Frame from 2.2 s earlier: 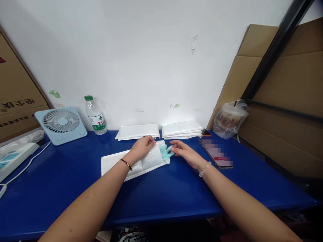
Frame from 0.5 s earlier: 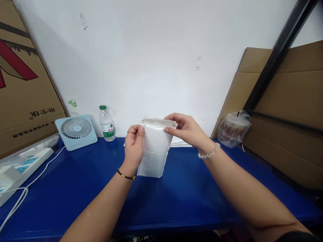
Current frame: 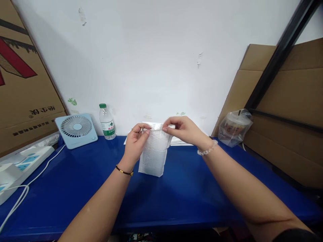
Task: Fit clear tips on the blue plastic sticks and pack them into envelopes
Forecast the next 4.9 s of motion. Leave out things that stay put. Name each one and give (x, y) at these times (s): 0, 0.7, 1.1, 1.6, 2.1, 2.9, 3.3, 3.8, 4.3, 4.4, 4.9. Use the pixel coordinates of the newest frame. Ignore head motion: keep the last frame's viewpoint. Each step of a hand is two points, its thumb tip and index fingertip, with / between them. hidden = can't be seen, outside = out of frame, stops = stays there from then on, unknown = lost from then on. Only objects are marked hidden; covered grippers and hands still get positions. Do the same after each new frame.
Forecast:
white bubble envelope: hidden (149, 134) (165, 133) stops
white bubble envelope: (179, 140) (179, 140) (179, 140) (194, 127) (182, 138) (161, 138) (159, 138) (144, 134) (137, 123) (141, 134) (113, 158)
bunch of blue plastic sticks: hidden hidden hidden hidden hidden (180, 156) (178, 155) (170, 158) (171, 158) (176, 161) (176, 161)
left hand: (148, 132)/(150, 129) (138, 140)/(143, 133) (143, 140)/(146, 132) (149, 139)/(145, 127) (161, 128)/(159, 120) (152, 125)/(150, 123) (149, 127)/(148, 126) (138, 119)/(138, 119) (147, 131)/(140, 117) (144, 142)/(140, 129) (167, 167)/(165, 150)
right hand: (165, 130)/(162, 129) (164, 132)/(158, 133) (184, 139)/(177, 130) (193, 129)/(189, 126) (180, 141)/(176, 137) (174, 165)/(170, 150) (168, 159)/(167, 157) (170, 161)/(167, 156) (173, 157)/(168, 151) (179, 150)/(174, 146) (186, 158)/(184, 156)

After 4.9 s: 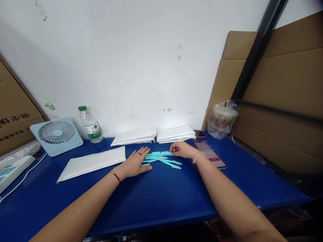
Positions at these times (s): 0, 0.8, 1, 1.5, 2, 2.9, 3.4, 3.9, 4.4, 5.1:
left hand: (150, 167)/(151, 149) (154, 152)/(154, 155) (151, 153)/(151, 153) (154, 156)/(154, 155) (149, 152)/(149, 153) (149, 154)/(150, 152) (154, 158)/(153, 160) (150, 155)/(150, 149) (154, 155)/(154, 157) (151, 154)/(152, 151)
right hand: (172, 156)/(171, 153) (167, 155)/(167, 153) (169, 152)/(170, 151) (168, 157)/(168, 155) (168, 150)/(169, 150) (169, 152)/(170, 152) (166, 158)/(167, 157) (178, 165)/(178, 162) (165, 157)/(167, 156) (166, 163)/(168, 162)

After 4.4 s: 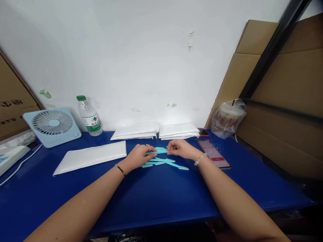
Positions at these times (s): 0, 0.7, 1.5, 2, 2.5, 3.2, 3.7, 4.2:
left hand: (157, 151)/(157, 153) (154, 151)/(154, 147) (152, 151)/(151, 153) (156, 151)/(157, 149) (154, 153)/(153, 154) (155, 159)/(155, 160) (153, 153)/(153, 155) (150, 155)/(148, 153)
right hand: (169, 155)/(170, 153) (169, 160)/(171, 159) (170, 149)/(170, 150) (182, 169)/(182, 167) (174, 151)/(174, 152) (164, 159)/(165, 159) (163, 154)/(163, 154) (170, 146)/(169, 145)

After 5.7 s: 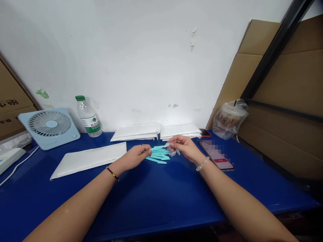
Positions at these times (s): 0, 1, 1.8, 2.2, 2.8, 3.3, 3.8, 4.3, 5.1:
blue plastic stick: (154, 148) (159, 168) (155, 174) stops
blue plastic stick: hidden hidden hidden (156, 159) (158, 168) (155, 167) stops
blue plastic stick: hidden hidden hidden hidden hidden hidden hidden (155, 154) (161, 168)
clear plastic tip: (167, 145) (172, 167) (170, 176) stops
clear plastic tip: hidden hidden (171, 156) (169, 157) (169, 167) (169, 163) stops
clear plastic tip: hidden hidden hidden hidden hidden hidden (176, 147) (169, 151) (174, 171)
left hand: (152, 151)/(146, 157) (162, 169)/(158, 174) (153, 160)/(149, 162) (153, 159)/(150, 162) (158, 166)/(154, 167) (151, 158)/(151, 160) (150, 157)/(148, 161) (152, 154)/(149, 160) (155, 159)/(154, 160)
right hand: (170, 144)/(168, 142) (174, 147)/(172, 148) (173, 156)/(172, 156) (170, 159)/(168, 159) (171, 163)/(169, 161) (182, 152)/(181, 151) (178, 147)/(177, 145) (173, 151)/(176, 149) (173, 153)/(175, 154)

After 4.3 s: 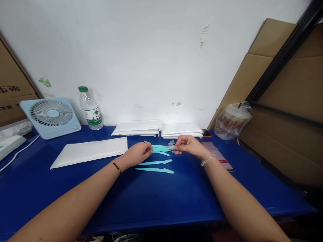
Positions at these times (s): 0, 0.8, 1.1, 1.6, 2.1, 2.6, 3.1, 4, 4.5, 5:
blue plastic stick: (157, 150) (164, 165) stops
blue plastic stick: hidden hidden hidden hidden (156, 146) (155, 147) (157, 143) (160, 157) stops
clear plastic tip: (172, 148) (177, 168) stops
left hand: (153, 150)/(150, 156) (156, 156)/(155, 156) (151, 152)/(151, 152) (153, 153)/(151, 155) (154, 149)/(154, 147) (150, 147)/(150, 147) (150, 144)/(149, 145) (157, 156)/(154, 157) (150, 148)/(149, 148) (150, 147)/(148, 148)
right hand: (175, 149)/(177, 147) (175, 151)/(176, 151) (177, 154)/(177, 153) (169, 156)/(171, 156) (176, 146)/(176, 148) (176, 146)/(177, 147) (175, 141)/(174, 140) (174, 144)/(172, 146) (174, 146)/(174, 146) (171, 147)/(172, 147)

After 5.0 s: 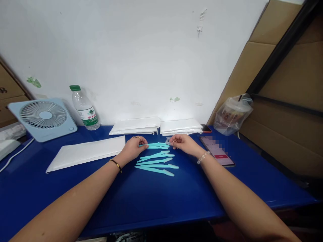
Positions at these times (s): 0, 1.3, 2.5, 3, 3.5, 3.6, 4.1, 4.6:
blue plastic stick: hidden (153, 147) (152, 140) (155, 147) hidden hidden hidden hidden
left hand: (149, 146)/(146, 146) (148, 148)/(146, 148) (146, 140)/(144, 143) (151, 147)/(148, 150) (149, 150)/(147, 151) (149, 150)/(147, 150) (149, 150)/(147, 150) (151, 148)/(147, 150)

